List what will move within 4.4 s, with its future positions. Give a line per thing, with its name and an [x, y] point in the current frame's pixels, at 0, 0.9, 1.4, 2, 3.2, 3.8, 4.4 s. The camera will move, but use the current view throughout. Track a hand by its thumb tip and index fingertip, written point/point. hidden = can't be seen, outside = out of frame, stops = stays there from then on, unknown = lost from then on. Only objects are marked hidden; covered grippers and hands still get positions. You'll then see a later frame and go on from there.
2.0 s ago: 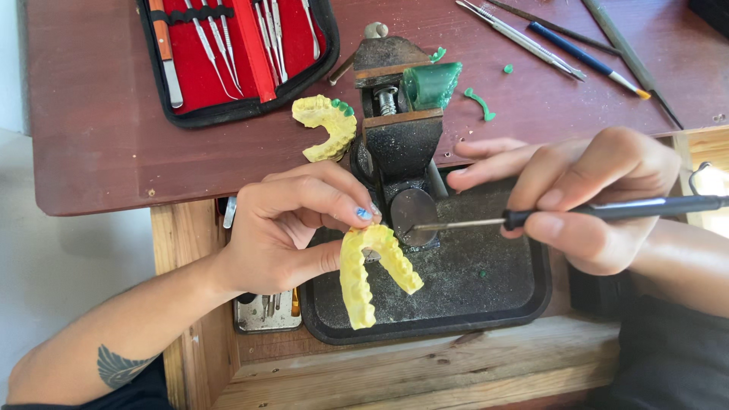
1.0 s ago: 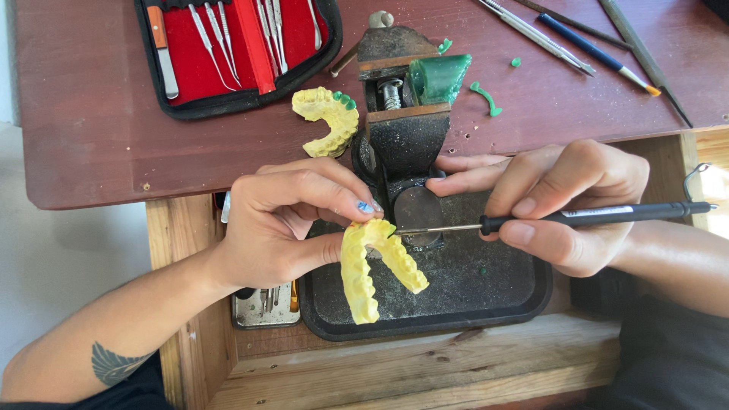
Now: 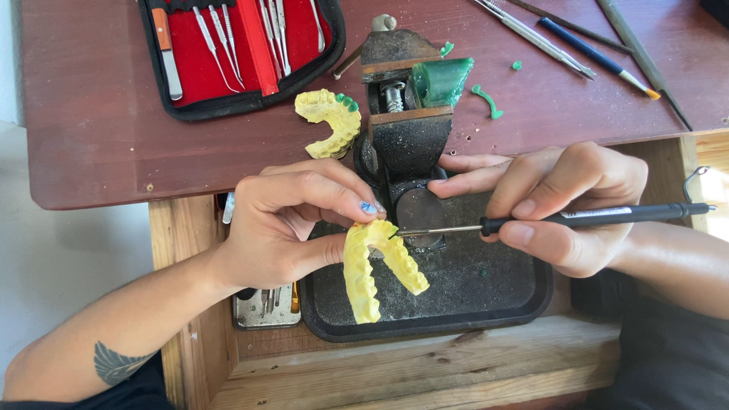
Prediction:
black-handled electric wax pen: [558, 220] [562, 215] [561, 216] [562, 217] [567, 206] [560, 219] [558, 216]
left hand: [358, 249]/[367, 214] [358, 249]/[364, 215] [358, 249]/[364, 215] [359, 250]/[365, 217] [362, 243]/[376, 203] [367, 237]/[387, 199] [368, 236]/[390, 198]
right hand: [513, 227]/[538, 214] [518, 216]/[543, 205] [516, 218]/[541, 208] [514, 216]/[540, 208] [519, 211]/[544, 200] [515, 228]/[538, 215] [509, 223]/[535, 213]

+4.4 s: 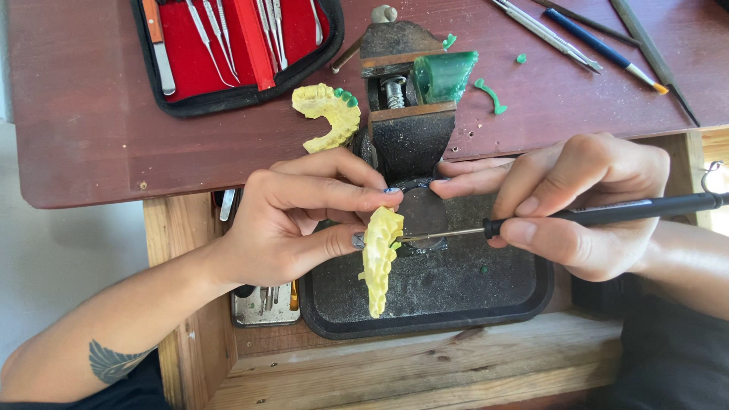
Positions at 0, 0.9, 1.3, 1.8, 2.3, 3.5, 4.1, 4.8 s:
left hand: [368, 237]/[391, 199] [369, 236]/[392, 198] [370, 238]/[393, 200] [369, 243]/[389, 200] [363, 250]/[375, 210] [359, 253]/[371, 215] stops
right hand: [514, 225]/[542, 215] [517, 222]/[545, 213] [517, 220]/[546, 211] [527, 216]/[552, 208] stops

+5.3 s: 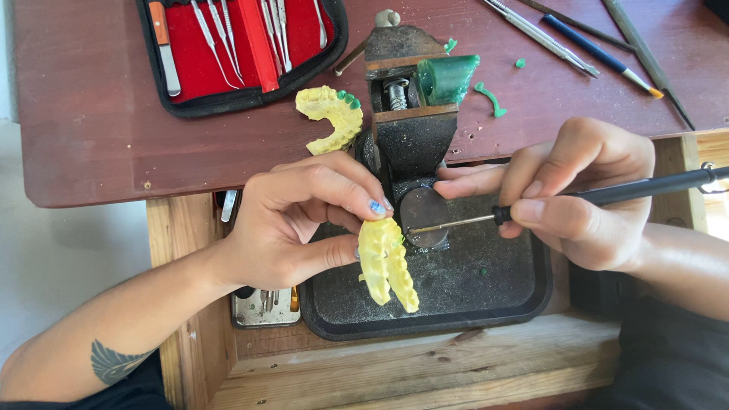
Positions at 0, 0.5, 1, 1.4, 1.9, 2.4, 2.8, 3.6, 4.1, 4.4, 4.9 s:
yellow dental arch cast: [383, 247] [383, 246] [379, 240] [374, 242] [371, 234] [372, 224] [376, 227] [377, 233] [378, 233] [380, 248] [380, 246]
black-handled electric wax pen: [571, 202] [569, 201] [573, 201] [599, 186] [625, 96] [624, 86] [625, 85] [626, 86] [627, 88] [597, 197] [567, 229]
left hand: [365, 249]/[375, 213] [364, 251]/[374, 215] [365, 249]/[372, 215] [362, 247]/[372, 224] [359, 248]/[368, 215] [358, 237]/[370, 203] [364, 243]/[370, 206] [361, 251]/[364, 218] [362, 249]/[365, 216] [370, 261]/[367, 234] [367, 261]/[367, 228]
right hand: [526, 207]/[549, 199] [524, 208]/[549, 198] [527, 202]/[554, 195] [570, 181]/[595, 177] [633, 78]/[652, 76] [619, 69]/[649, 68] [619, 70]/[656, 62] [616, 65]/[650, 61] [617, 66]/[655, 61] [572, 198]/[601, 181] [528, 236]/[551, 221]

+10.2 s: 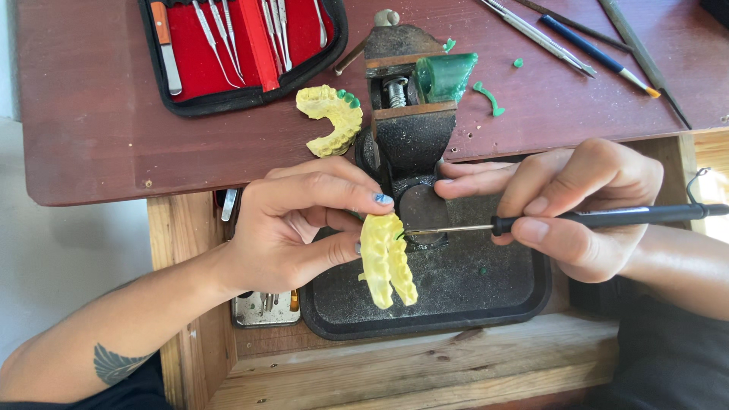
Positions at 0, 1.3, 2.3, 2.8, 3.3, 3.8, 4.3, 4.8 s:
left hand: [368, 246]/[382, 206] [368, 248]/[378, 210] [366, 250]/[373, 209] [365, 248]/[374, 210] [364, 249]/[372, 211] [362, 253]/[369, 218] [362, 257]/[361, 221] [361, 254]/[361, 221]
right hand: [528, 223]/[551, 214] [525, 213]/[550, 206] [527, 214]/[550, 203] [526, 214]/[548, 203] [525, 211]/[548, 201] [527, 204]/[550, 198] [525, 215]/[546, 209] [526, 213]/[547, 207]

